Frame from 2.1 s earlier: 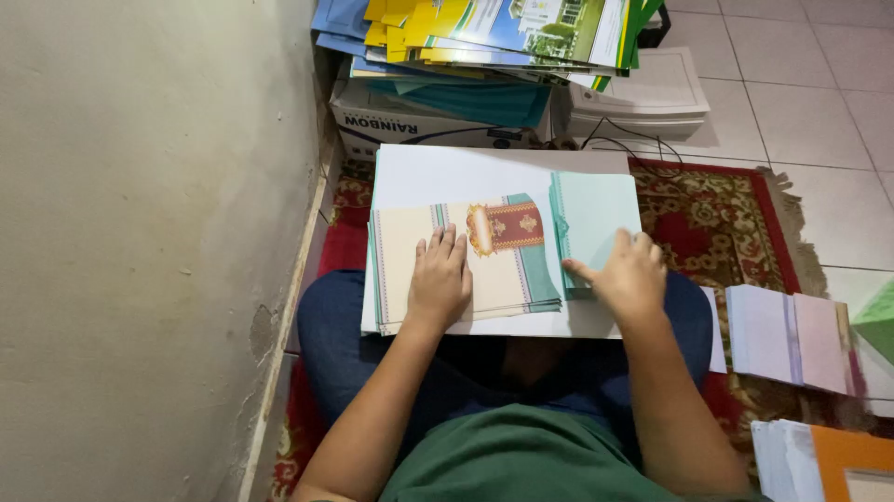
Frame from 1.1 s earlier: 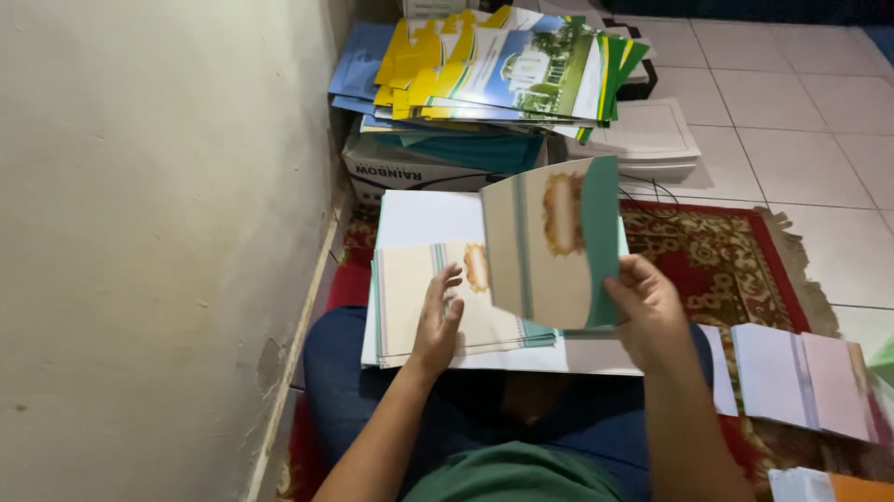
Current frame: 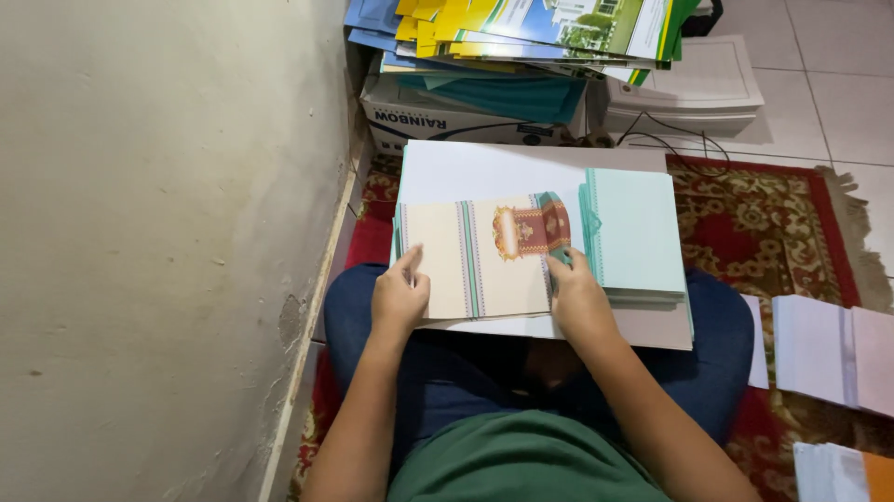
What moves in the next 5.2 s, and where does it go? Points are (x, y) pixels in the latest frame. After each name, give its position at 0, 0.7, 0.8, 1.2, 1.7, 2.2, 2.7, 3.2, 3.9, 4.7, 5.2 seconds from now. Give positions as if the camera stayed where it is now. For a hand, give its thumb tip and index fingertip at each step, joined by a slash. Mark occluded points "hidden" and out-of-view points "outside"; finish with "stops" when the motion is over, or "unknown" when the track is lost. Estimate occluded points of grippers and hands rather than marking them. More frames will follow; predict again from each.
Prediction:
left hand: (418, 276)/(419, 247) (419, 276)/(426, 253) (420, 279)/(411, 254) (487, 263)/(478, 231) (486, 264)/(472, 231) (482, 262)/(471, 230) (481, 263)/(471, 230) (481, 263)/(471, 231) (481, 262)/(471, 230) (488, 227)/(464, 199) (494, 278)/(477, 243)
right hand: (562, 290)/(548, 260) (501, 272)/(509, 235) (498, 274)/(509, 236) (496, 275)/(508, 235) (504, 259)/(527, 223) (507, 244)/(535, 212) (506, 244)/(535, 211) (505, 264)/(526, 224) (505, 264)/(527, 225) (513, 274)/(528, 232) (499, 244)/(521, 209)

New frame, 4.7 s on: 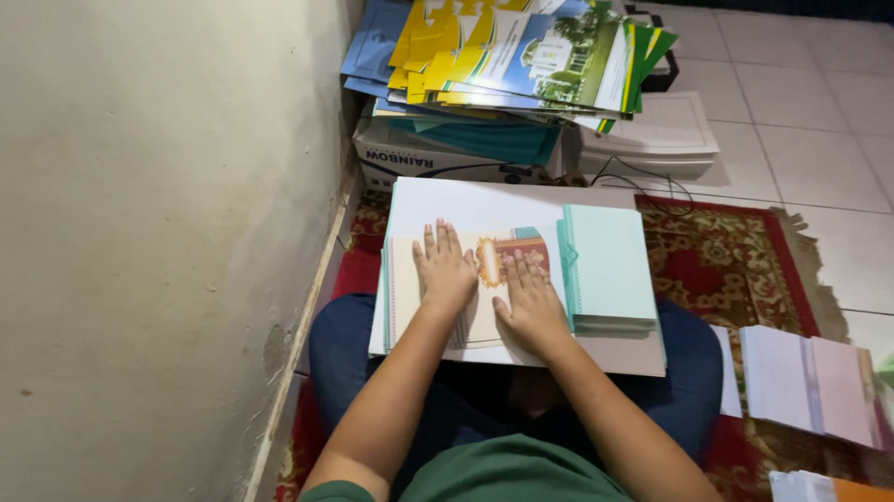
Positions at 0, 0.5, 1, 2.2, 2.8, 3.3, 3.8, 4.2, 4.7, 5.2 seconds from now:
stack of unfolded cream invitation cards: hidden hidden hidden hidden (462, 293) (451, 273) (459, 281) (461, 303) (444, 306) (432, 296)
cream and teal invitation card: (474, 289) (474, 289) (474, 289) (474, 289) (462, 293) (451, 272) (460, 281) (462, 303) (444, 306) (433, 296)
left hand: (472, 254)/(449, 228) (478, 303)/(462, 270) (477, 270)/(458, 241) (473, 266)/(454, 238) (401, 275)/(374, 267) (367, 261)/(366, 259) (386, 258)/(359, 239) (389, 280)/(372, 273) (370, 278)/(365, 269) (370, 274)/(346, 259)
right hand: (496, 300)/(510, 260) (482, 272)/(503, 239) (486, 280)/(505, 246) (482, 267)/(507, 234) (494, 285)/(518, 245) (515, 264)/(548, 232) (527, 276)/(533, 247) (505, 286)/(533, 247) (504, 271)/(533, 236) (481, 254)/(505, 234)

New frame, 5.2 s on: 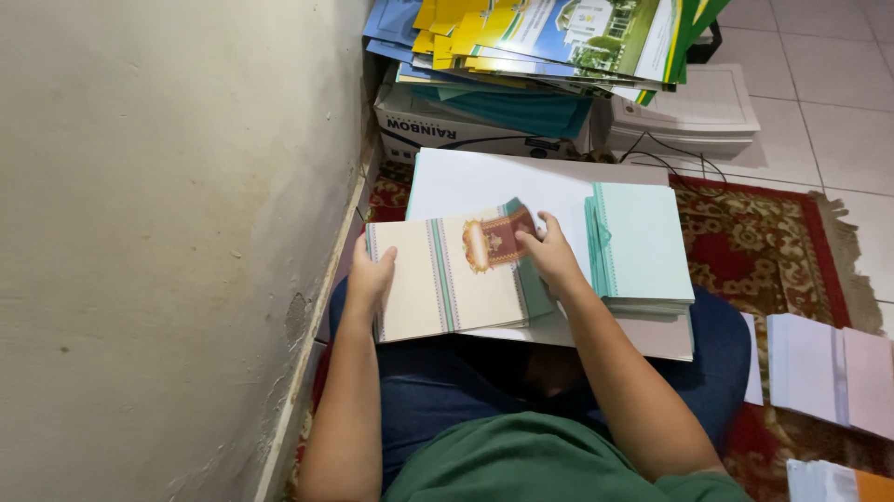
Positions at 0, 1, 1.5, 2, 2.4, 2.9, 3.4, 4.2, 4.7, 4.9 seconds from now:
stack of unfolded cream invitation cards: (458, 273) (506, 242) (494, 265) stops
cream and teal invitation card: (458, 273) (506, 242) (494, 265) stops
left hand: (395, 249)/(370, 232) (419, 237)/(395, 205) (422, 258)/(411, 245) (430, 264)/(398, 232) (488, 260)/(478, 231) (484, 261)/(476, 231) (487, 263)/(476, 232) (490, 271)/(479, 240) stops
right hand: (511, 232)/(535, 213) (598, 239)/(623, 193) (558, 248)/(566, 200) (513, 264)/(523, 237) (513, 266)/(522, 236) (505, 256)/(525, 225) (507, 250)/(527, 220) (521, 265)/(521, 244) (602, 257)/(624, 254) (623, 250)/(629, 250)

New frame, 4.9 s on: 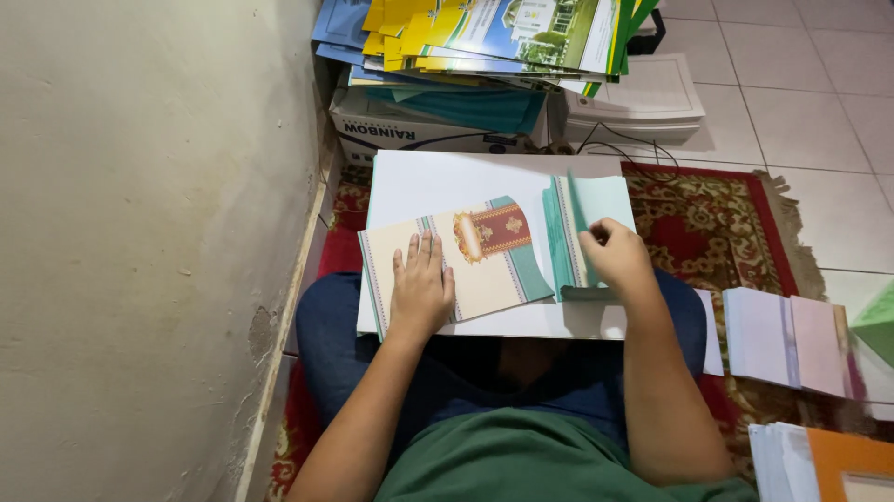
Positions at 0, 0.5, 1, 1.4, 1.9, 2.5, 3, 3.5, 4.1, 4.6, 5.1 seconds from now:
cream and teal invitation card: (592, 233) (534, 190) (455, 265) stops
left hand: (450, 271)/(439, 239) (400, 258)/(401, 230) (443, 270)/(436, 241) (445, 274)/(433, 244) (445, 272)/(433, 243) (444, 271)/(433, 242) (447, 272)/(435, 243) (452, 272)/(435, 242) (451, 273)/(440, 240) (453, 275)/(440, 241) (440, 269)/(393, 243)
right hand: (579, 238)/(586, 238) (605, 208)/(597, 206) (516, 256)/(510, 245) (510, 257)/(503, 250) (511, 257)/(503, 250) (491, 278)/(514, 230) (526, 271)/(524, 255) (500, 260)/(510, 231) (475, 256)/(491, 221) (468, 246)/(486, 214) (474, 265)/(498, 225)

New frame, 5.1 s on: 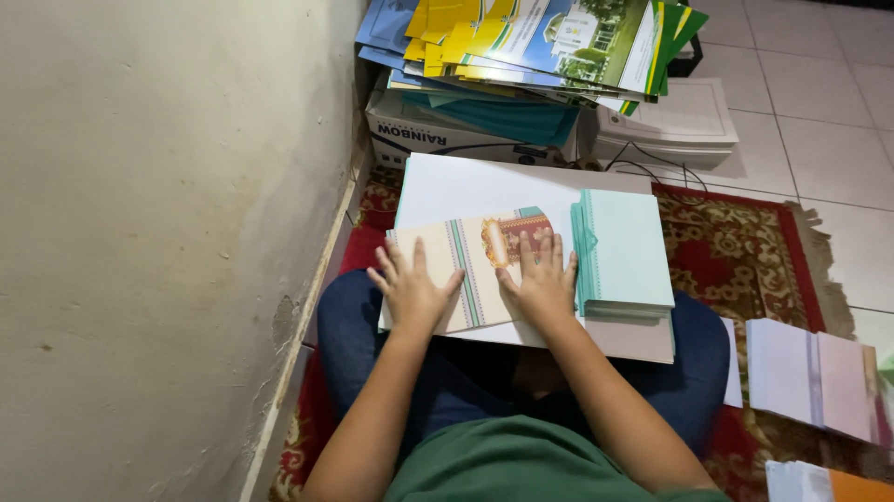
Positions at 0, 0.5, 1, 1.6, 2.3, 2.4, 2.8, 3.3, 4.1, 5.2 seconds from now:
left hand: (462, 273)/(419, 243) (460, 268)/(421, 238) (472, 275)/(461, 246) (482, 251)/(460, 222) (481, 250)/(458, 221) (481, 251)/(458, 221) (482, 254)/(459, 224) (483, 260)/(462, 218) (480, 260)/(462, 229) (575, 415)/(567, 404)
right hand: (496, 272)/(523, 234) (492, 269)/(516, 233) (496, 286)/(514, 246) (496, 275)/(514, 238) (491, 260)/(508, 226) (498, 278)/(515, 240) (501, 289)/(516, 249) (507, 291)/(518, 253) (510, 293)/(519, 259) (616, 253)/(615, 256)

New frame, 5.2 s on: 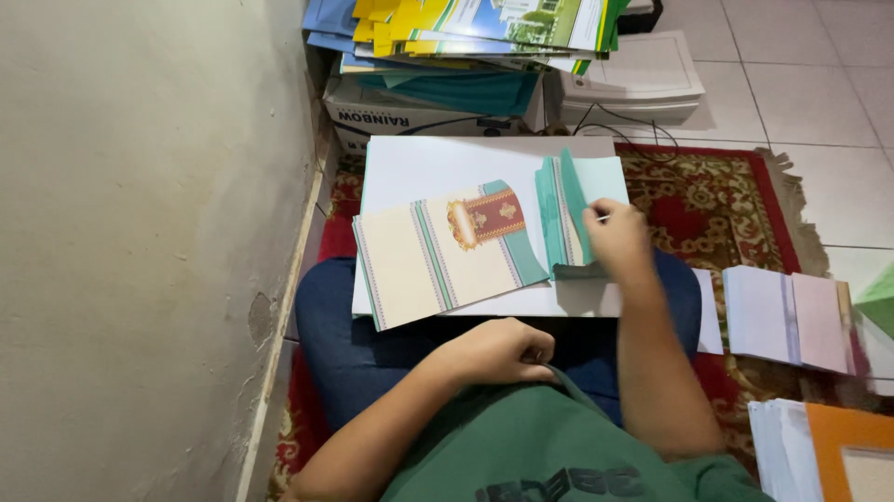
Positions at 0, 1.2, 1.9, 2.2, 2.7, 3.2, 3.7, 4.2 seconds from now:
cream and teal invitation card: (584, 209) (437, 245) (442, 249) stops
left hand: (551, 374)/(544, 365) (445, 263)/(433, 235) (446, 262)/(434, 232) stops
right hand: (586, 213)/(586, 216) (506, 237)/(505, 213) (490, 271)/(495, 220) (512, 255)/(502, 222) (513, 258)/(509, 222) (487, 241)/(510, 204) (468, 232)/(482, 196) (474, 239)/(487, 204)

